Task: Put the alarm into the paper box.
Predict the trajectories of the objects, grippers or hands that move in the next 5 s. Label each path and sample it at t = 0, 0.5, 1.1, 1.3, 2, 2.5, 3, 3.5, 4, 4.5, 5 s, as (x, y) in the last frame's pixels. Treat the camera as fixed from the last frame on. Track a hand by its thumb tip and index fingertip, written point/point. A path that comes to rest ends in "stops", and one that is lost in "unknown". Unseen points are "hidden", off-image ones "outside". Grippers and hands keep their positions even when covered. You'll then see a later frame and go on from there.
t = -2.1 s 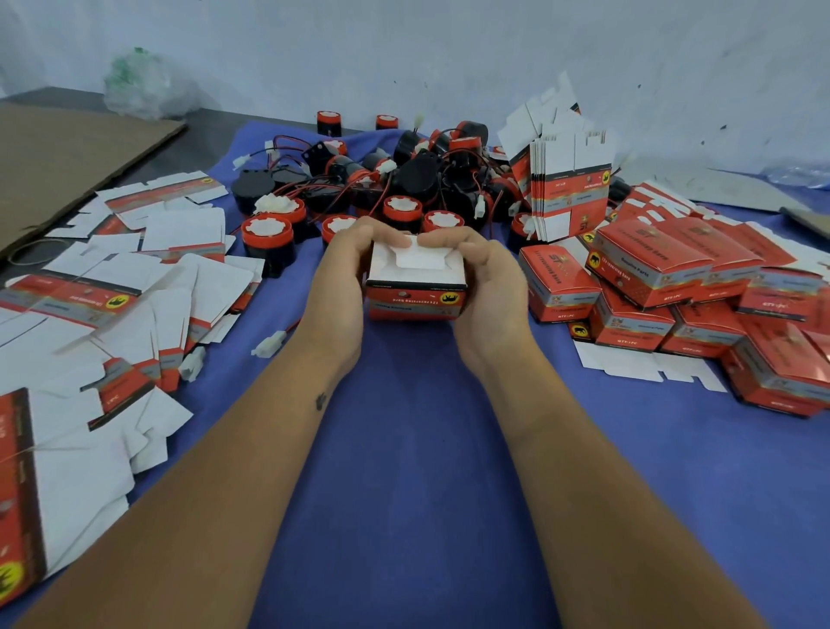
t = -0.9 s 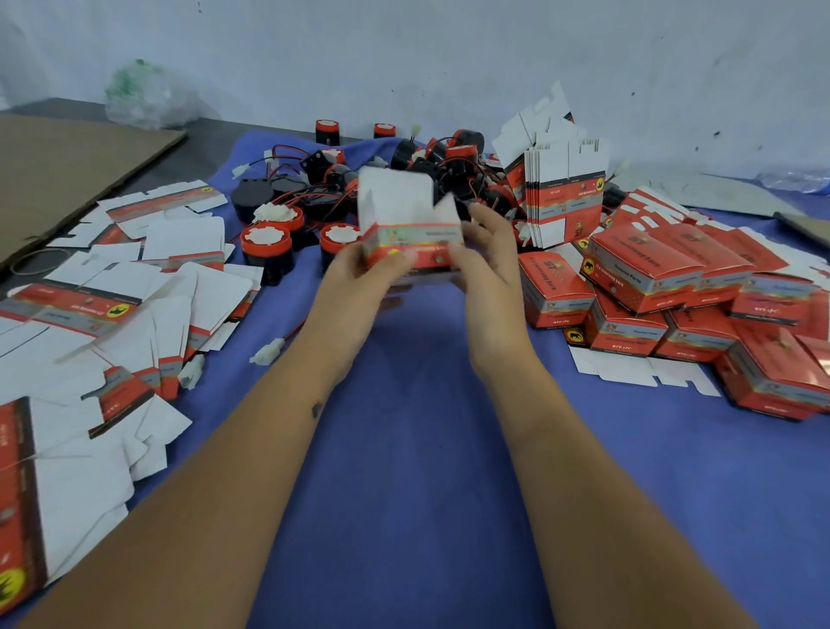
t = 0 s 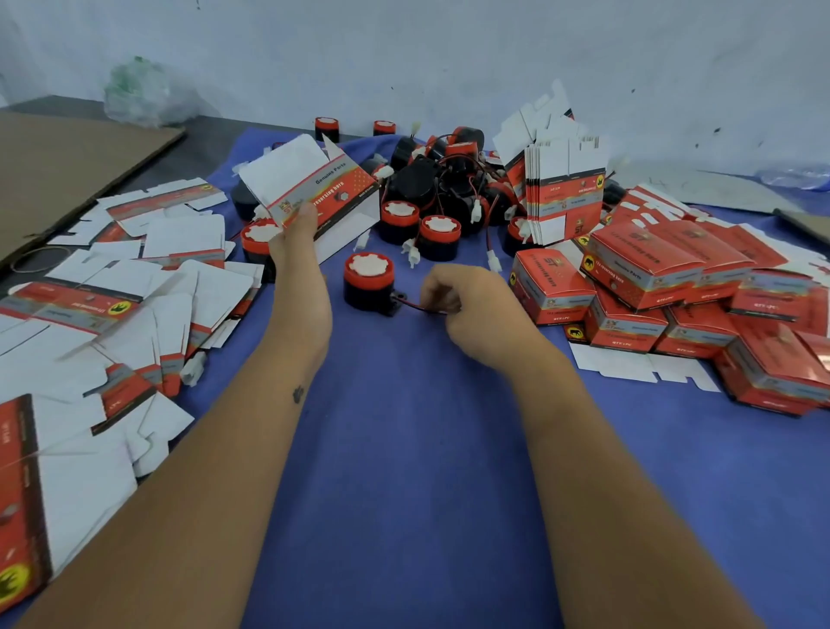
red and white paper box: (318, 197) (356, 223) (371, 239) (389, 258) (397, 259) (393, 259) (377, 264) (393, 275) (403, 283) stops
red and black wired alarm: (370, 281) (380, 293) (433, 218) (419, 240) (402, 263) (395, 272) (363, 265) (371, 276) (383, 283) (378, 276) (379, 277)
left hand: (304, 209)/(303, 206) (357, 230)/(333, 235) (391, 284)/(355, 245) (410, 308)/(389, 267) (405, 312)/(380, 255) (402, 304)/(380, 253) (366, 261)/(364, 226) (387, 266)/(377, 238) (399, 281)/(402, 242) (392, 273)/(386, 237) (396, 271)/(382, 235)
right hand: (464, 317)/(421, 306) (353, 313)/(375, 269) (429, 247)/(446, 180) (418, 268)/(420, 198) (393, 275)/(401, 253) (403, 266)/(415, 287) (405, 275)/(396, 288) (457, 245)/(419, 229) (422, 254)/(432, 216) (430, 273)/(431, 247) (433, 265)/(442, 243)

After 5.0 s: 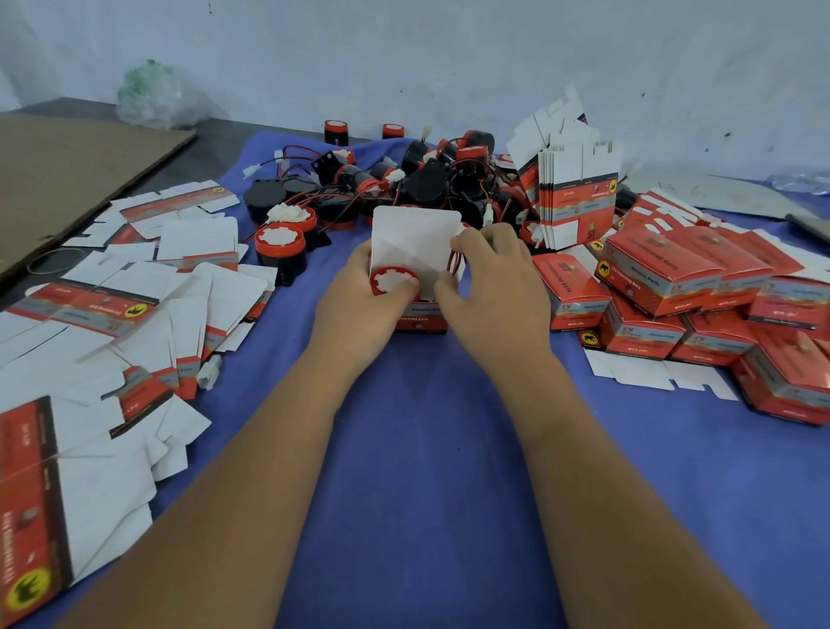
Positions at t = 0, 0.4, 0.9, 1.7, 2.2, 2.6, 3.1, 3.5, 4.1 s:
red and white paper box: (415, 281) (417, 281) (413, 277) (411, 286) (404, 300) (407, 289) (408, 296) (417, 290) (431, 283)
left hand: (410, 276)/(397, 240) (410, 277)/(396, 246) (412, 273)/(396, 245) (390, 273)/(402, 248) (376, 270)/(394, 257) (391, 294)/(394, 252) (389, 277)/(404, 246) (398, 298)/(407, 256) (404, 288)/(422, 247)
right hand: (448, 270)/(457, 248) (455, 263)/(463, 254) (435, 271)/(431, 268) (431, 283)/(457, 232) (440, 291)/(425, 274) (417, 294)/(421, 265) (427, 276)/(420, 258) (439, 293)/(433, 294) (448, 293)/(438, 246)

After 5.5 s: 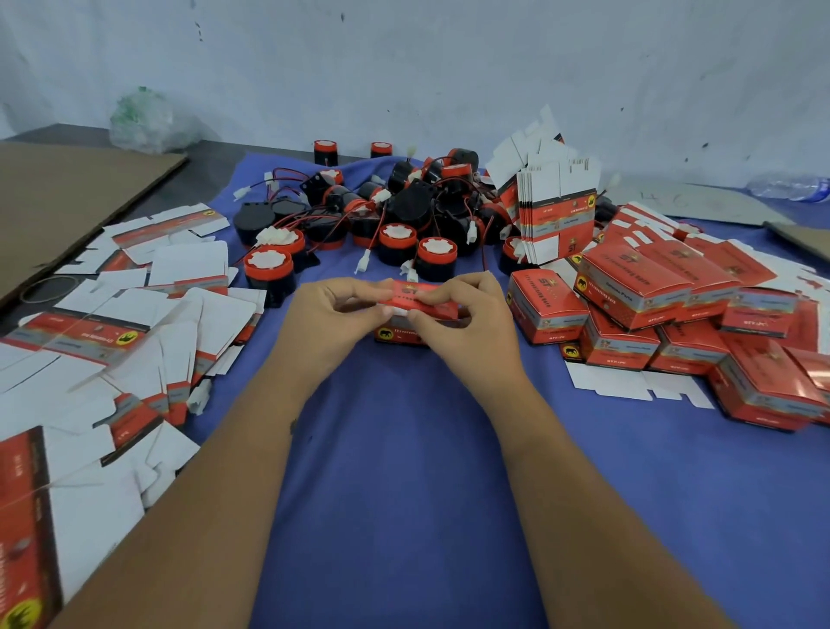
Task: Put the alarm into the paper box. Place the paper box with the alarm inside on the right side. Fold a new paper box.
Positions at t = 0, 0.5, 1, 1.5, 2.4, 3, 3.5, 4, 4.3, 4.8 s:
red and white paper box: (411, 311) (417, 307) (561, 262) (566, 271) stops
red and white paper box: hidden hidden hidden hidden (307, 301) (403, 234) (405, 252) (397, 250) (383, 239) (405, 293)
pile of flat box blanks: (126, 359) (126, 359) (126, 359) (126, 359) (166, 304) (182, 310) stops
left hand: (390, 311)/(396, 296) (389, 315)/(400, 297) (346, 298)/(355, 302) (226, 229)/(264, 225) (209, 270)/(237, 283) (290, 258)/(267, 218) (394, 321)/(357, 231) (390, 299)/(341, 231) (382, 277)/(408, 261) (380, 304)/(353, 205)
right hand: (409, 312)/(414, 303) (411, 329)/(422, 308) (553, 271)/(586, 256) (272, 351)/(269, 315) (303, 336)/(325, 291) (442, 268)/(428, 280) (440, 284)/(449, 249) (416, 292)/(462, 234) (368, 290)/(394, 231) (441, 297)/(423, 261)

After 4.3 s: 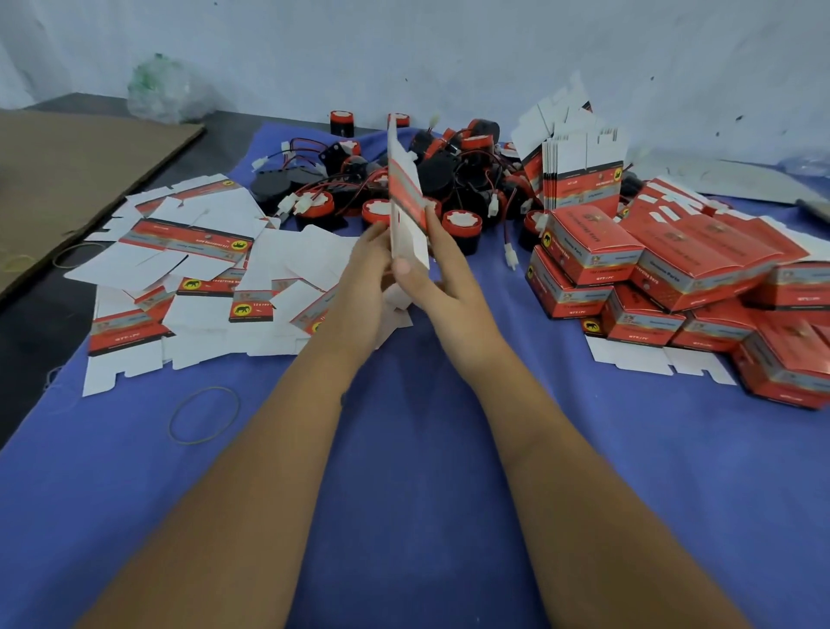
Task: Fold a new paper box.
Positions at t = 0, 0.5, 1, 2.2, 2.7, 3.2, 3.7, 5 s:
red and white paper box: (407, 208) (426, 265) (443, 263) (427, 260) (429, 258) (417, 266) (427, 262) (332, 182)
left hand: (406, 245)/(430, 231) (401, 274)/(377, 172) (427, 286)/(426, 232) (399, 219)/(421, 195) (399, 229)/(411, 205) (390, 241)/(414, 237) (412, 243)/(418, 217) (359, 209)/(314, 203)
right hand: (393, 259)/(418, 199) (462, 269)/(445, 233) (491, 245)/(476, 219) (440, 246)/(445, 223) (478, 220)/(440, 214) (419, 255)/(430, 235) (436, 269)/(430, 227) (474, 258)/(477, 234)

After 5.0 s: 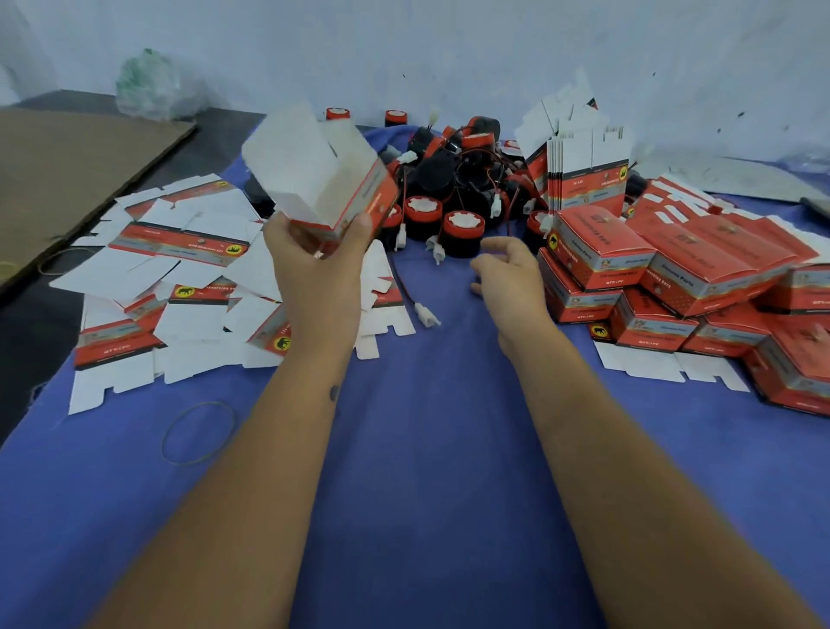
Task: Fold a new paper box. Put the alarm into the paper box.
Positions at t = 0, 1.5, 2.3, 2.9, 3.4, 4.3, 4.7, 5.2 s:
red and white paper box: (331, 185) (389, 232) (423, 254) (424, 265) (422, 268) (415, 267) (431, 285) (421, 285)
red and black wired alarm: (462, 232) (468, 264) (422, 260) (421, 265) (421, 251) (400, 270) (409, 288) (404, 282)
left hand: (360, 214)/(312, 208) (391, 238)/(376, 240) (425, 294)/(409, 246) (429, 297)/(402, 244) (423, 301)/(403, 243) (411, 258)/(403, 239) (420, 278)/(417, 248) (409, 276)/(403, 260)
right hand: (479, 262)/(480, 238) (442, 284)/(475, 249) (425, 274)/(437, 245) (447, 270)/(441, 268) (474, 275)/(458, 270) (427, 270)/(418, 280) (498, 242)/(486, 231) (429, 268)/(403, 255)

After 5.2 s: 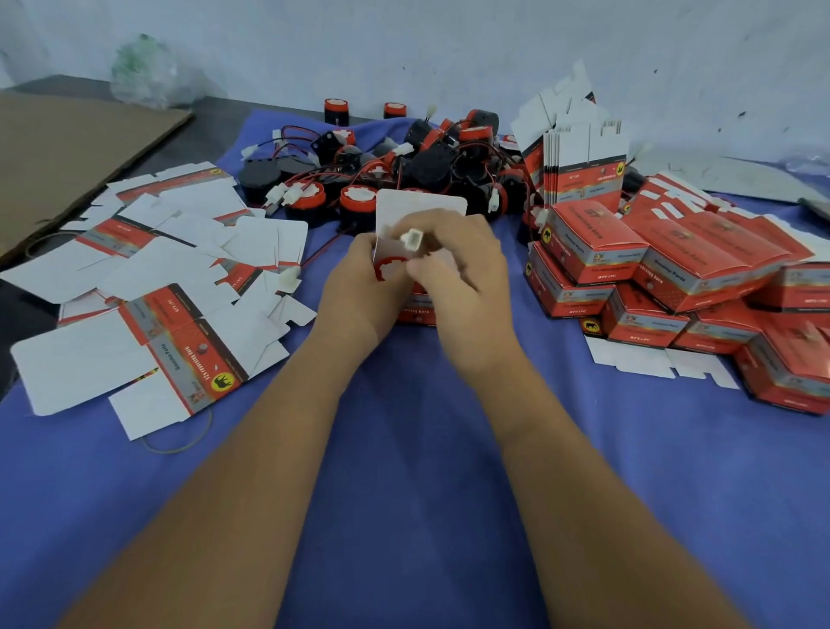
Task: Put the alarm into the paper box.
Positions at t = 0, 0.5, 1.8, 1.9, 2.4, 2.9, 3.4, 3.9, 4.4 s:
red and black wired alarm: (392, 268) (396, 269) (403, 271) (403, 271) (412, 269) hidden hidden hidden hidden
left hand: (400, 266)/(395, 249) (399, 256)/(391, 240) (412, 259)/(401, 243) (411, 259)/(399, 245) (396, 228)/(413, 233) (385, 266)/(409, 252) (412, 282)/(423, 234) (407, 255)/(418, 234) (407, 267)/(417, 247)
right hand: (418, 254)/(391, 241) (449, 250)/(447, 208) (467, 241)/(447, 228) (478, 231)/(466, 238) (439, 261)/(456, 252) (463, 279)/(434, 261) (434, 276)/(428, 242) (443, 254)/(436, 243) (447, 268)/(440, 257)

